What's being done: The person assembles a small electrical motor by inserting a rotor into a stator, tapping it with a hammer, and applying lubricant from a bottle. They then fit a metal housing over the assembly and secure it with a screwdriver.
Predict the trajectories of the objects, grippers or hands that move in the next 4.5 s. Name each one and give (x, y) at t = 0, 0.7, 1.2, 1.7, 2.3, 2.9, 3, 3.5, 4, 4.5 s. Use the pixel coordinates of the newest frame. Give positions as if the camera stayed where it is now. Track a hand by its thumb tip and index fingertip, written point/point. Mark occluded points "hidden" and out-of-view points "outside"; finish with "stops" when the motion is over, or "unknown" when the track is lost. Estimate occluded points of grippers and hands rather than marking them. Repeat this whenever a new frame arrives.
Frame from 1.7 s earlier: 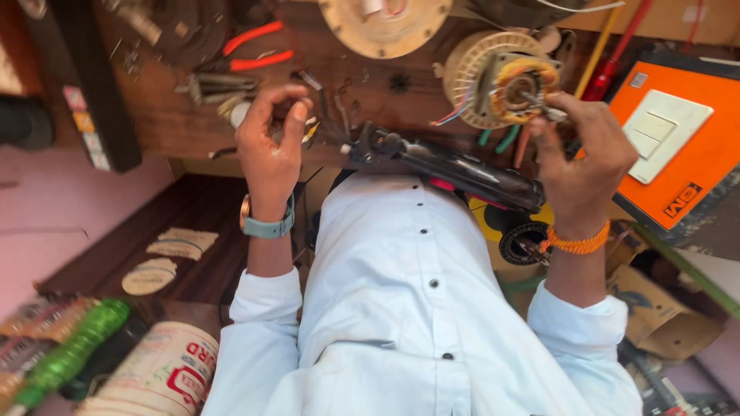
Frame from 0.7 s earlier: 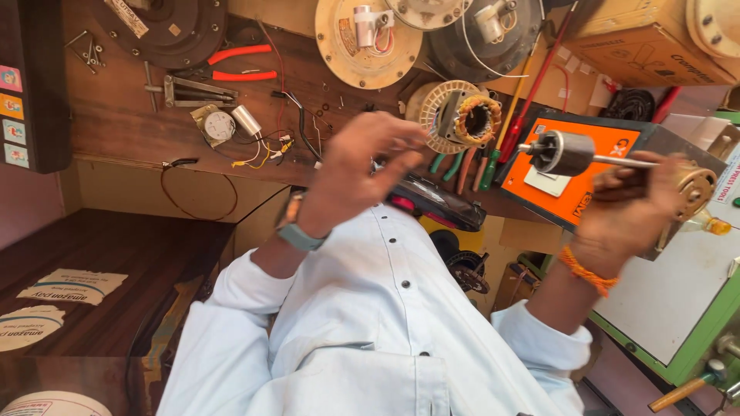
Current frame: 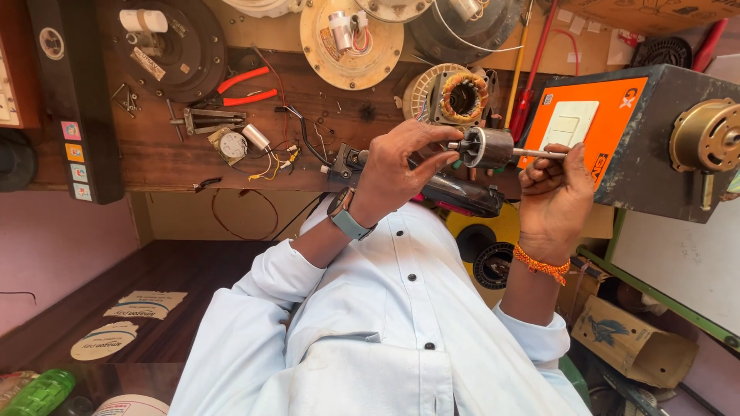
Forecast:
metal rotor with shaft: (495, 148) (478, 126) (473, 115) (478, 127) (473, 130) (487, 130) (488, 128) (490, 124) (485, 122) (483, 115)
left hand: (456, 158)/(457, 130) (440, 128)/(442, 108) (432, 110)/(438, 97) (426, 123)/(434, 109) (430, 133)/(436, 109) (444, 135)/(449, 107) (446, 133)/(451, 104) (448, 127)/(452, 101) (441, 126)/(450, 90) (444, 117)/(450, 91)
right hand: (589, 148)/(554, 150) (575, 131)/(545, 131) (592, 132)/(557, 129) (594, 143)/(558, 143) (584, 142)/(547, 141) (590, 146)/(557, 142) (592, 144)/(558, 141) (597, 142)/(561, 138) (592, 140)/(557, 136) (589, 132)/(554, 128)

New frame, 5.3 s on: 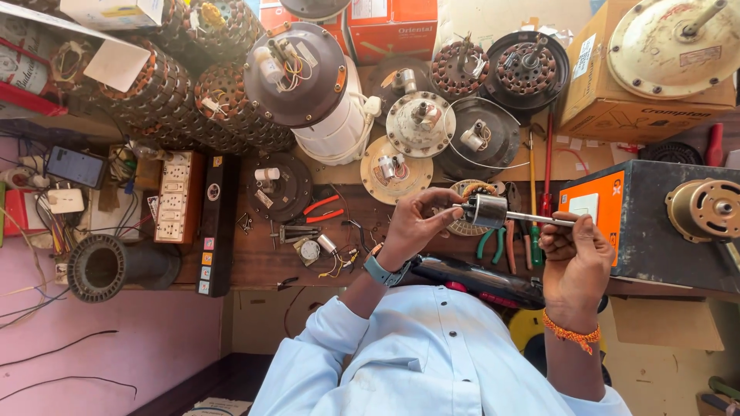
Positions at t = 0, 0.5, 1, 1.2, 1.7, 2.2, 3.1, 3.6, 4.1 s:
metal rotor with shaft: (493, 210) (489, 211) (518, 220) (543, 238) (551, 239) (564, 246) (533, 250) (548, 243) (555, 243)
left hand: (460, 212)/(462, 199) (454, 211)/(455, 199) (406, 208)/(404, 197) (374, 221)/(371, 211) (372, 221)/(367, 209) (384, 234)/(370, 227) (378, 222)/(377, 214) (384, 245)/(391, 236) (384, 228)/(380, 219)
right hand: (589, 216)/(560, 216) (588, 215)/(558, 215) (613, 234)/(597, 236) (637, 270)/(620, 270) (648, 291)/(618, 295) (656, 304)/(623, 303) (627, 289)/(602, 287) (645, 291)/(612, 297) (652, 297)/(614, 297)

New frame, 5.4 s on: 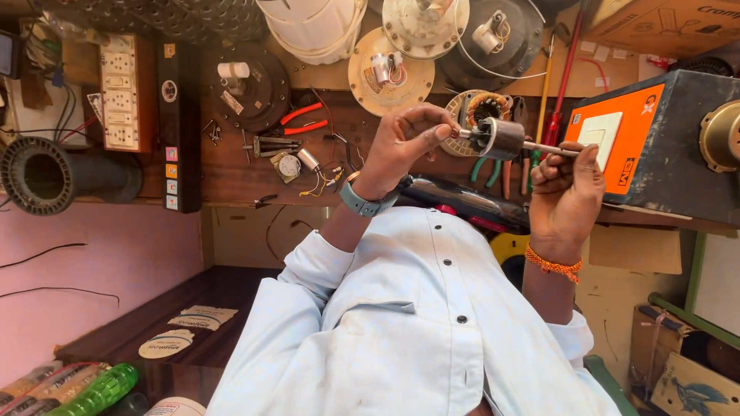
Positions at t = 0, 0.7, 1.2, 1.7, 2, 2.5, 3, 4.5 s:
metal rotor with shaft: (504, 139) (503, 137) (521, 140) (513, 111) (500, 113) (492, 117) stops
left hand: (444, 127)/(450, 121) (455, 135)/(460, 119) (463, 138)/(462, 97) (405, 147)/(407, 138) (398, 136)/(398, 132) (392, 132)/(392, 128) (472, 165)/(475, 90) (441, 103)/(423, 49)
right hand: (598, 148)/(568, 146) (598, 151)/(567, 147) (646, 152)/(604, 156) (567, 100)/(563, 107) (523, 105)/(531, 108) (501, 118)/(508, 113) (506, 117)/(511, 115) (528, 112)/(538, 113)

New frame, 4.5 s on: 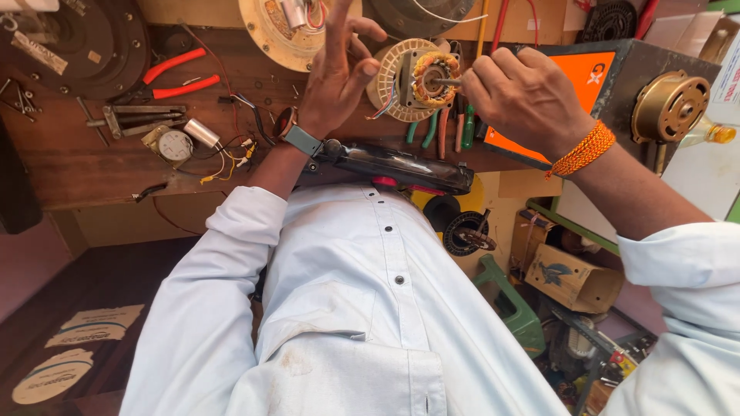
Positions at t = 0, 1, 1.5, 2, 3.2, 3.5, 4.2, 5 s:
small black plastic impeller: (326, 95) (326, 95) (326, 95) (326, 95) (333, 77) (467, 80) (461, 84) (443, 79)
left hand: (379, 67)/outside (328, 33)/outside (314, 69)/(307, 36) (303, 75)/(303, 58) (328, 78)/(323, 60) (447, 89)/(460, 66) (442, 87)/(456, 65) (424, 89)/(429, 71)
right hand: (474, 78)/(486, 79) (460, 83)/(493, 86) (633, 117)/(621, 127) (667, 179)/(650, 169) (506, 152)/(491, 155) (511, 154)/(494, 156) (502, 160)/(487, 160) (486, 157)/(470, 160)

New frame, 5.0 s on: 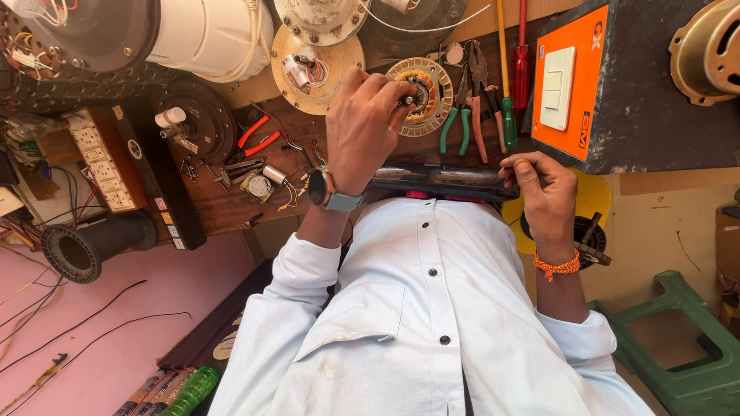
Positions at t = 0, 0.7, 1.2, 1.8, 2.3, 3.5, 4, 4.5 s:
small thin washer: hidden hidden hidden hidden (314, 144) (442, 115) (444, 84) (440, 83)
right hand: (516, 159)/(504, 164) (509, 155)/(496, 160) (537, 152)/(526, 162) (499, 170)/(493, 176) (396, 174)/(396, 176) (440, 122)/(440, 108) (441, 90)/(449, 73) (435, 88)/(444, 78)

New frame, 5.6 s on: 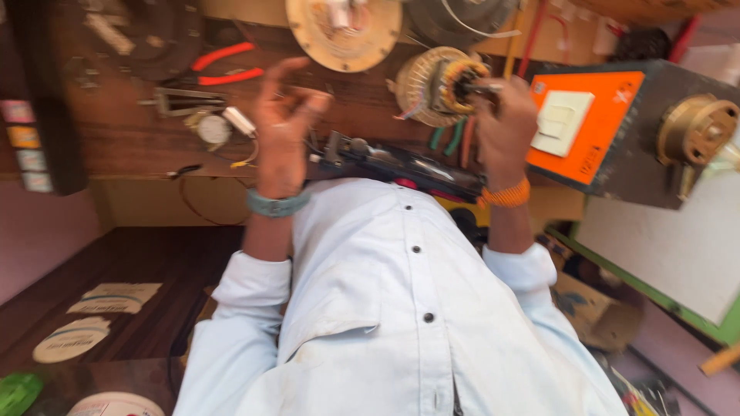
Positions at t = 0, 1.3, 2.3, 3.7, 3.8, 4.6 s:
metal rotor with shaft: (473, 88) (471, 85) (474, 86) (490, 89) stops
left hand: (322, 101)/(302, 65) (337, 104)/(310, 58) (106, 181)/(96, 106) (487, 102)/(487, 76) (482, 113)/(488, 58) (464, 114)/(468, 34)

